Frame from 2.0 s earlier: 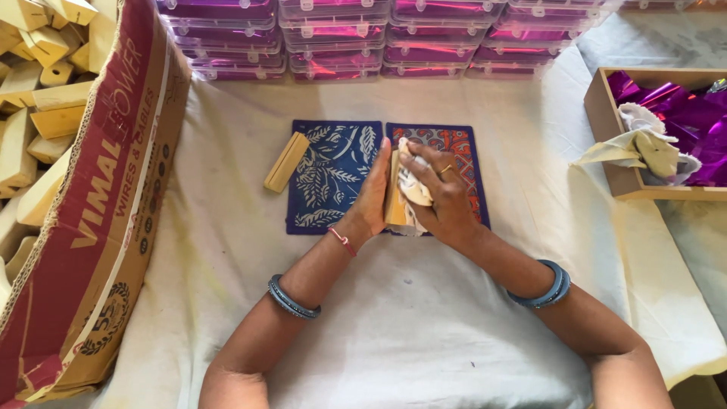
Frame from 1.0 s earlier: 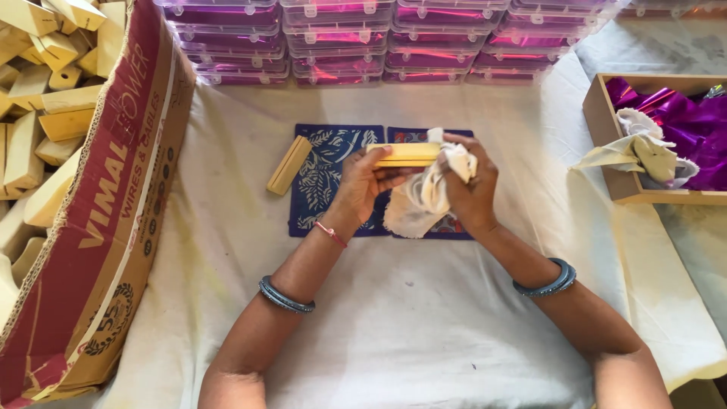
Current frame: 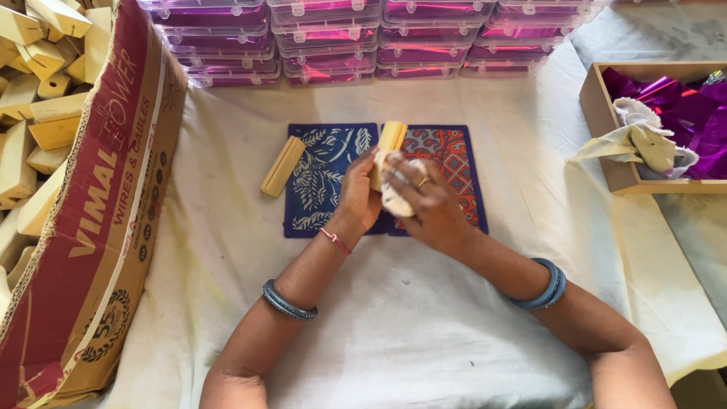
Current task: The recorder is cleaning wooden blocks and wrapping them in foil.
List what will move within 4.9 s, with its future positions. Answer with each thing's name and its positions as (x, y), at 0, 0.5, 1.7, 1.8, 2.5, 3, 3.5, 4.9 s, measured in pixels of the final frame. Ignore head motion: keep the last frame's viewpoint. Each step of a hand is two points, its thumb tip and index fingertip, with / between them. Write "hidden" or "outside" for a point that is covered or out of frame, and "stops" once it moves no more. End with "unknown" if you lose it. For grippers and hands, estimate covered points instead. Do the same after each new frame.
slotted wooden block: (387, 153) (381, 152) (372, 160) (369, 161) (398, 178) (383, 170) (364, 170) (335, 162)
slotted wooden block: (282, 167) (282, 167) (282, 167) (282, 167) (282, 167) (282, 167) (282, 167) (306, 151)
crumpled white cloth: (396, 187) (391, 204) (393, 204) (391, 214) (427, 185) (397, 212) (391, 215) (422, 190)
left hand: (372, 148)/(390, 143) (369, 146)/(387, 143) (356, 141)/(379, 140) (356, 142)/(375, 138) (392, 152)/(392, 135) (381, 143)/(387, 146) (357, 139)/(352, 137) (333, 188)/(315, 143)
right hand: (401, 205)/(385, 173) (393, 224)/(373, 194) (391, 222)/(375, 192) (387, 230)/(372, 206) (419, 164)/(417, 148) (380, 215)/(385, 188) (389, 216)/(382, 195) (417, 194)/(418, 161)

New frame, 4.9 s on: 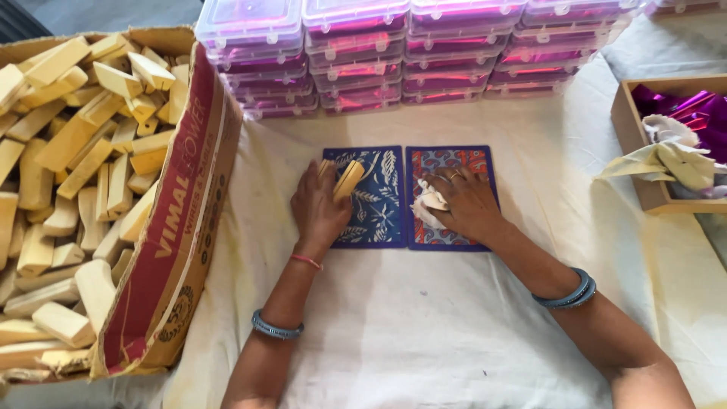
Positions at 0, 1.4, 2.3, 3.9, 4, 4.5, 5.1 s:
slotted wooden block: (348, 181) (331, 174) (322, 177) stops
slotted wooden block: (324, 172) hidden (302, 184) stops
crumpled white cloth: (429, 204) (525, 163) (537, 173) stops
purple and silver foil sheet: hidden hidden (696, 109) (681, 99) (674, 97) (685, 104) (671, 129)
left hand: (350, 203)/(333, 164) (341, 192)/(323, 164) (402, 228)/(399, 197) (397, 231)/(395, 199) (398, 232)/(395, 200) (435, 213)/(434, 183) (634, 146)/(640, 134)
right hand: (425, 208)/(426, 177) (509, 174)/(536, 138) (654, 110)/(667, 94) (720, 70)/outside (714, 79)/(722, 83) (705, 117)/(704, 107) (650, 142)/(667, 144)

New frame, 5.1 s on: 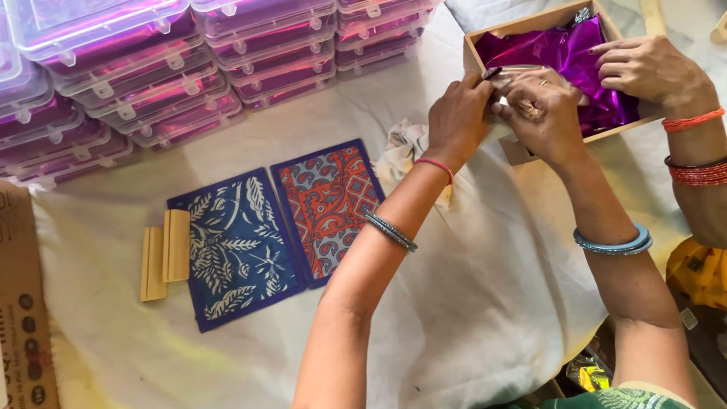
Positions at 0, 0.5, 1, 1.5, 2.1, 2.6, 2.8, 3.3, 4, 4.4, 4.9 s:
purple and silver foil sheet: (513, 85) (512, 112) (189, 374) (259, 299) (269, 279) (271, 218) (288, 217) (309, 245) (281, 257) (278, 247) (272, 240)
left hand: (488, 108)/(490, 95) (463, 118)/(468, 112) (240, 220)/(249, 207) (251, 230)/(241, 231) (235, 226)/(227, 223) (297, 255)/(270, 227) (319, 267)/(290, 237) (310, 247)/(309, 249) (283, 216)/(292, 202) (263, 242)/(273, 219) (192, 232)/(262, 204)
right hand: (500, 104)/(514, 104) (515, 59)/(514, 77) (520, 62)/(527, 63) (286, 269)/(264, 228) (310, 225)/(302, 197) (332, 192)/(328, 191) (334, 184)/(331, 192) (337, 181)/(338, 194) (310, 240)/(299, 230) (321, 239)/(303, 213) (323, 229)/(299, 214)

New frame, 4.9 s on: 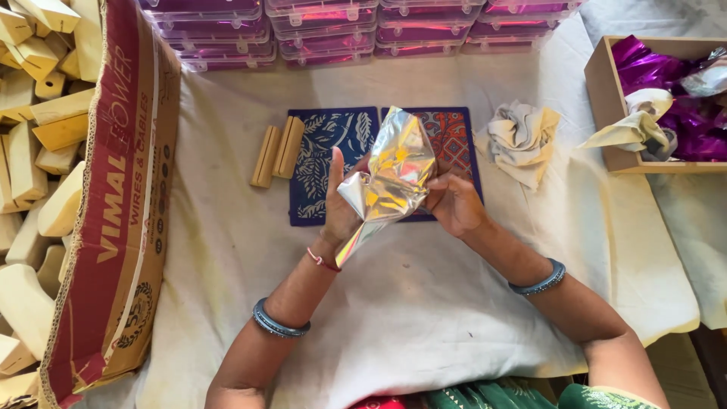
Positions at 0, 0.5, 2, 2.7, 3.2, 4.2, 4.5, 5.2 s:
purple and silver foil sheet: (390, 180) (395, 197) (378, 211) (384, 188) (399, 201) (391, 234) (391, 226) (386, 200)
left hand: (332, 148)/(396, 143) (386, 178)/(400, 177) (373, 168)/(379, 149) (356, 163)/(352, 167) (367, 191)/(381, 174) (371, 219)/(377, 196) (364, 204)/(370, 193) (330, 151)/(325, 130)
right hand: (434, 186)/(415, 166) (445, 155)/(409, 156) (390, 234)/(382, 230) (426, 185)/(434, 160) (431, 168)/(428, 144) (424, 177)/(411, 157) (426, 178)/(422, 153) (423, 170)/(420, 144)

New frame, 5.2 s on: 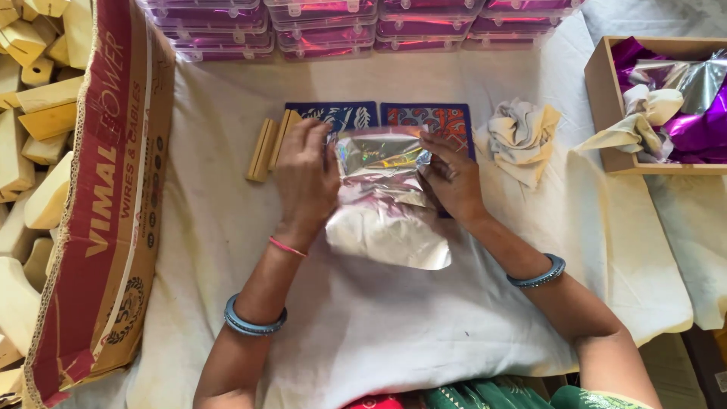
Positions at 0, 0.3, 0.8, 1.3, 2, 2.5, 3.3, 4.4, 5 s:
slotted wooden block: (284, 136) (284, 136) (284, 136) (284, 136) (296, 150) (357, 130) (385, 144) stops
purple and silver foil sheet: (386, 195) (390, 193) (385, 194) (373, 178) (382, 173) (378, 182) (384, 183) (395, 193) (394, 189)
left hand: (331, 145)/(326, 123) (396, 184)/(399, 152) (411, 196)/(402, 153) (409, 196)/(395, 154) (385, 192)/(389, 176) (407, 193)/(393, 158) (411, 198)/(399, 156) (395, 182)/(381, 180) (374, 149)/(372, 118)
right hand: (423, 166)/(421, 140) (423, 169)/(417, 143) (421, 169)/(416, 148) (372, 151)/(363, 137) (308, 155)/(291, 140) (360, 140)/(357, 109) (385, 155)/(388, 133) (391, 150)/(387, 131) (417, 119)/(421, 103)

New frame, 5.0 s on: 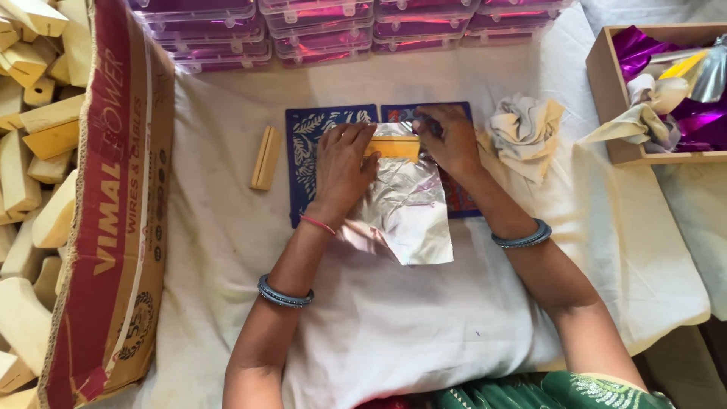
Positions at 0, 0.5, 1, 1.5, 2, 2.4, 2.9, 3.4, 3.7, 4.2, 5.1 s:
slotted wooden block: (391, 148) (391, 152) (391, 154) (386, 155) (390, 158) (392, 157) (387, 156) (388, 163) stops
left hand: (377, 156)/(373, 126) (368, 161)/(374, 142) (371, 163)/(374, 142) (374, 159)/(358, 108) (369, 156)/(351, 113) (379, 167)/(377, 146) (376, 169)/(366, 148) (372, 166)/(371, 118) (365, 163)/(368, 156) (368, 171)/(371, 163) (357, 145)/(354, 131)
right hand: (418, 125)/(421, 108) (417, 135)/(413, 116) (415, 137)/(418, 131) (414, 141)/(413, 133) (423, 158)/(417, 148) (424, 154)/(417, 145) (416, 154)/(418, 145) (423, 163)/(418, 156) (425, 162)/(418, 154) (419, 171)/(413, 159) (410, 163)/(410, 148)

